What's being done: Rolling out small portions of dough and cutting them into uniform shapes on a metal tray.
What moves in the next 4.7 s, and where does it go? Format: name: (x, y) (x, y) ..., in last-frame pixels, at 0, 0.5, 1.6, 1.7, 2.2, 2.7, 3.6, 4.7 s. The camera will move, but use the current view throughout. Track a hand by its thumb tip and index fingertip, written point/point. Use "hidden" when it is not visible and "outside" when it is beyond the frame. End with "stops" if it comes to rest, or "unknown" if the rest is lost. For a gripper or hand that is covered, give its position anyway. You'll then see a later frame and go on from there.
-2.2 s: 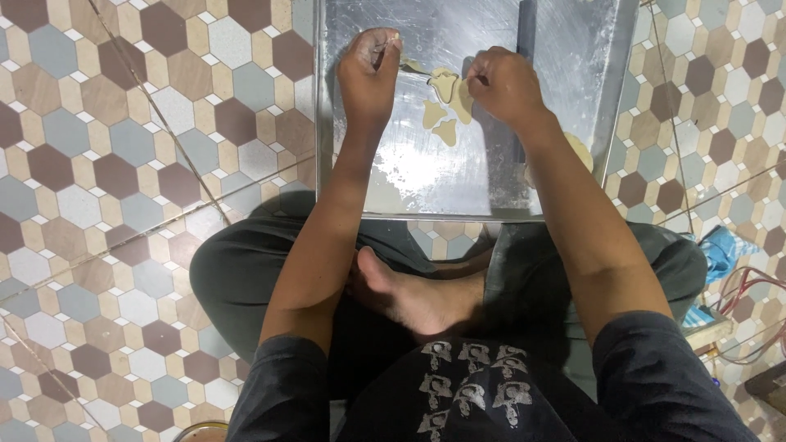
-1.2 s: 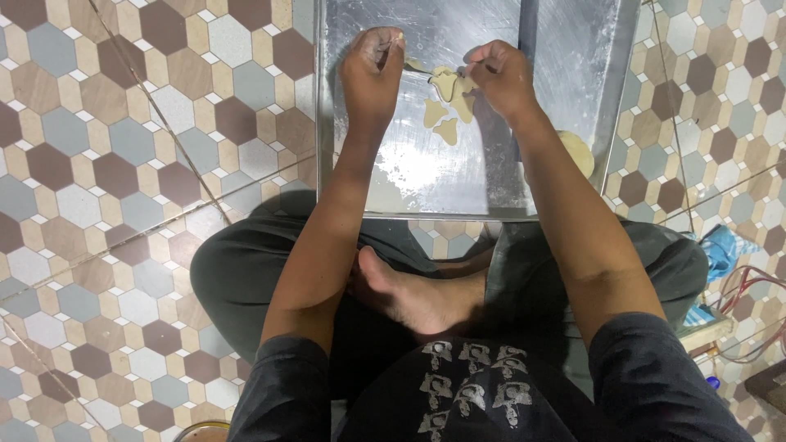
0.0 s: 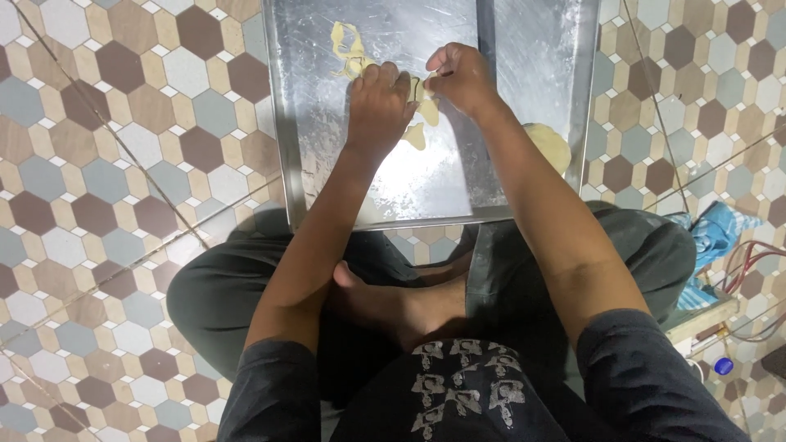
small dough scrap: (425, 88) (427, 82) (390, 66) (431, 59) (448, 68) stops
left hand: (414, 101)/(403, 75) (411, 101)/(402, 75) (358, 108)/(337, 74) (396, 104)/(384, 73) (356, 189)/(360, 185) (351, 166)/(354, 155) (403, 83)/(401, 93) (412, 84)/(408, 88)
right hand: (431, 86)/(430, 70) (424, 93)/(429, 72) (420, 74)/(417, 68) (462, 82)/(470, 60) (507, 146)/(511, 131) (511, 161)/(514, 146) (430, 127)/(435, 94) (425, 122)/(429, 97)

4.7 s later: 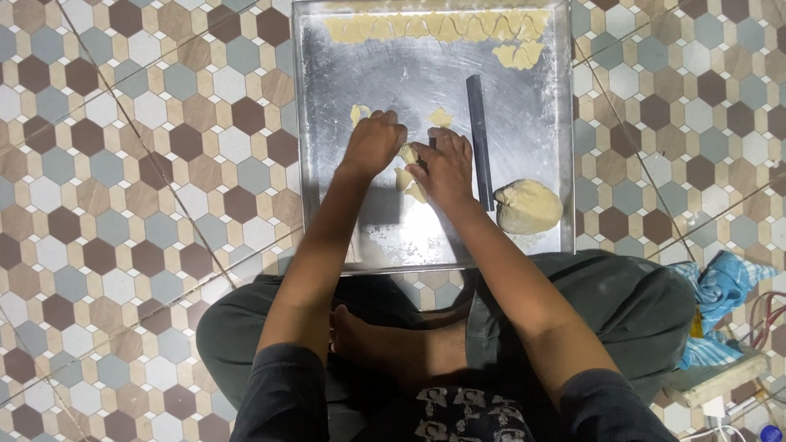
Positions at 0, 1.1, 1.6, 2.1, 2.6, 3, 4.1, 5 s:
large dough scrap: (362, 117) (376, 121) (376, 112) (433, 215) (455, 236) (433, 241) hidden (422, 243)
small dough scrap: (440, 118) (439, 113) (435, 105) (445, 206) hidden hidden hidden hidden
left hand: (400, 137)/(398, 141) (361, 117)/(367, 95) (362, 111)/(363, 116) (428, 217)/(429, 219) (450, 248)/(450, 241) (435, 245)/(433, 240) (424, 250)/(428, 250) (438, 249)/(431, 243)
right hand: (409, 167)/(413, 146) (443, 124)/(444, 101) (446, 104)/(440, 102) (460, 216)/(456, 214) (461, 249)/(463, 238) (437, 263)/(438, 251) (429, 272)/(422, 249) (434, 266)/(437, 244)

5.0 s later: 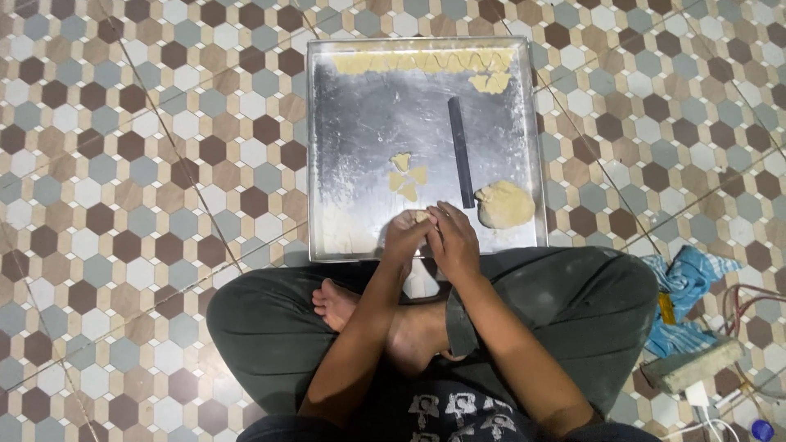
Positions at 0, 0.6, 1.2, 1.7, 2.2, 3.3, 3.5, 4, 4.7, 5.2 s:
metal cookie cutter: (402, 161) (402, 161) (402, 161) (402, 161) (402, 161) (402, 161) (402, 161) (402, 161) (406, 147) (407, 129)
large dough scrap: (420, 217) (424, 221) (426, 223) (442, 207) hidden (445, 210) (447, 211) hidden hidden hidden
left hand: (434, 219)/(428, 218) (425, 224)/(431, 218) (430, 225)/(431, 222) (419, 226)/(406, 208) (310, 199)/(310, 191) (397, 210)/(396, 206) (443, 223)/(443, 202) (416, 212)/(419, 214) (414, 202)/(417, 204) (412, 203)/(416, 202)
right hand: (429, 227)/(431, 207) (427, 238)/(421, 207) (430, 232)/(431, 225) (440, 208)/(435, 204) (457, 176)/(450, 202) (472, 173)/(425, 174) (470, 176)/(418, 173) (430, 160)/(440, 140) (404, 156)/(395, 135) (405, 129)/(400, 118)

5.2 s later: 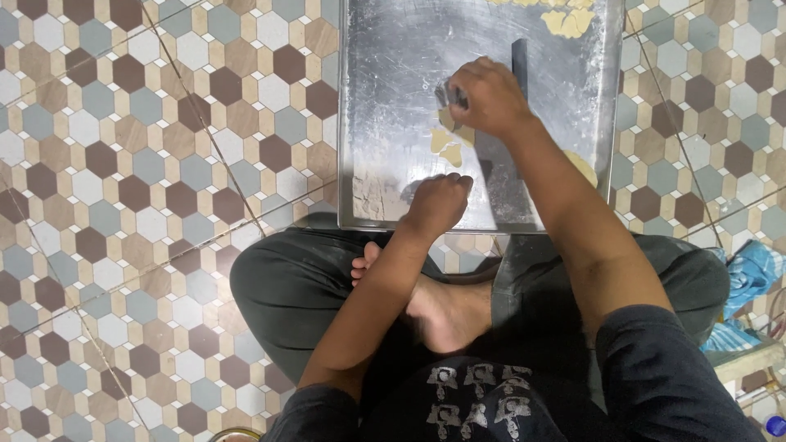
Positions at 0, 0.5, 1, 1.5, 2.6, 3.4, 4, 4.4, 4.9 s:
metal cookie cutter: (450, 96) (470, 99) (428, 166) (410, 147) hidden hidden hidden hidden hidden
large dough scrap: hidden (466, 192) (468, 209) stops
left hand: (455, 193)/(459, 192) (462, 186)/(454, 182) (433, 167)/(435, 165) (403, 142)/(401, 144) (421, 154)/(424, 144) (426, 157)/(426, 147) (425, 157)/(427, 149) (464, 165)/(461, 154) (471, 154)/(468, 149)
right hand: (459, 104)/(456, 91) (482, 99)/(487, 89) (478, 186)/(493, 160) (480, 174)/(486, 164) (464, 165)/(482, 151) (479, 166)/(485, 161) (480, 153)/(480, 160) (480, 149)/(480, 157) (478, 156)/(477, 159)

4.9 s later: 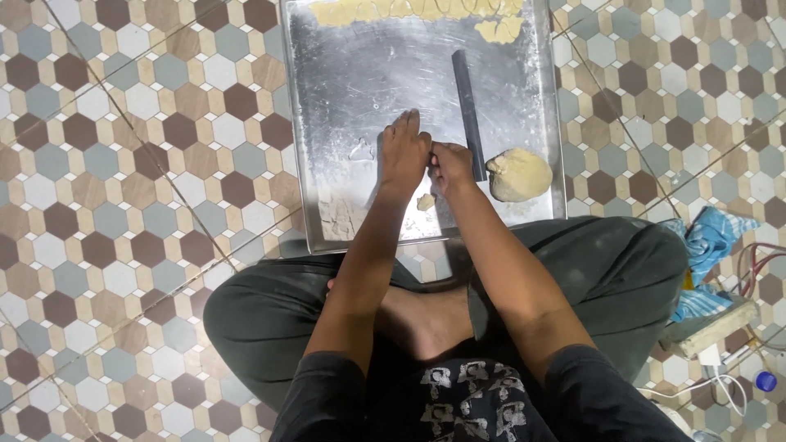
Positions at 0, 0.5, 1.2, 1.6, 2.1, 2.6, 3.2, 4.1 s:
dark grey rolling pin: (469, 115) (469, 115) (476, 109) (472, 113) (526, 172) (496, 162) (497, 150) (500, 142)
bell-shaped dough cutout: hidden hidden (413, 128) (407, 108) (403, 99) (447, 69) (457, 47) (462, 51)
left hand: (423, 146)/(420, 142) (419, 140)/(415, 140) (418, 130)/(411, 135) (400, 108)/(401, 105) (397, 94)/(397, 88) (444, 57)/(443, 60) (445, 67)/(434, 44) (462, 70)/(449, 47)
right hand: (431, 147)/(430, 150) (454, 159)/(445, 158) (464, 136)/(476, 115) (469, 141)/(482, 115) (526, 195)/(519, 175) (489, 190)/(495, 169) (490, 177)/(494, 161) (494, 176)/(490, 157)

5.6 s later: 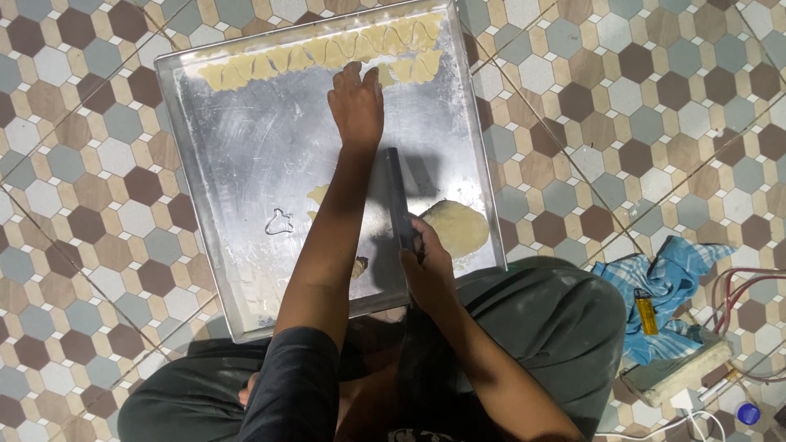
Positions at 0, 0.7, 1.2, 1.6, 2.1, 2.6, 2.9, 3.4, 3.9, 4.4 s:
left hand: (376, 89)/(374, 70) (375, 91)/(369, 79) (382, 96)/(378, 84) (383, 95)/(379, 84) (384, 93)/(380, 84) (387, 93)/(382, 83) stops

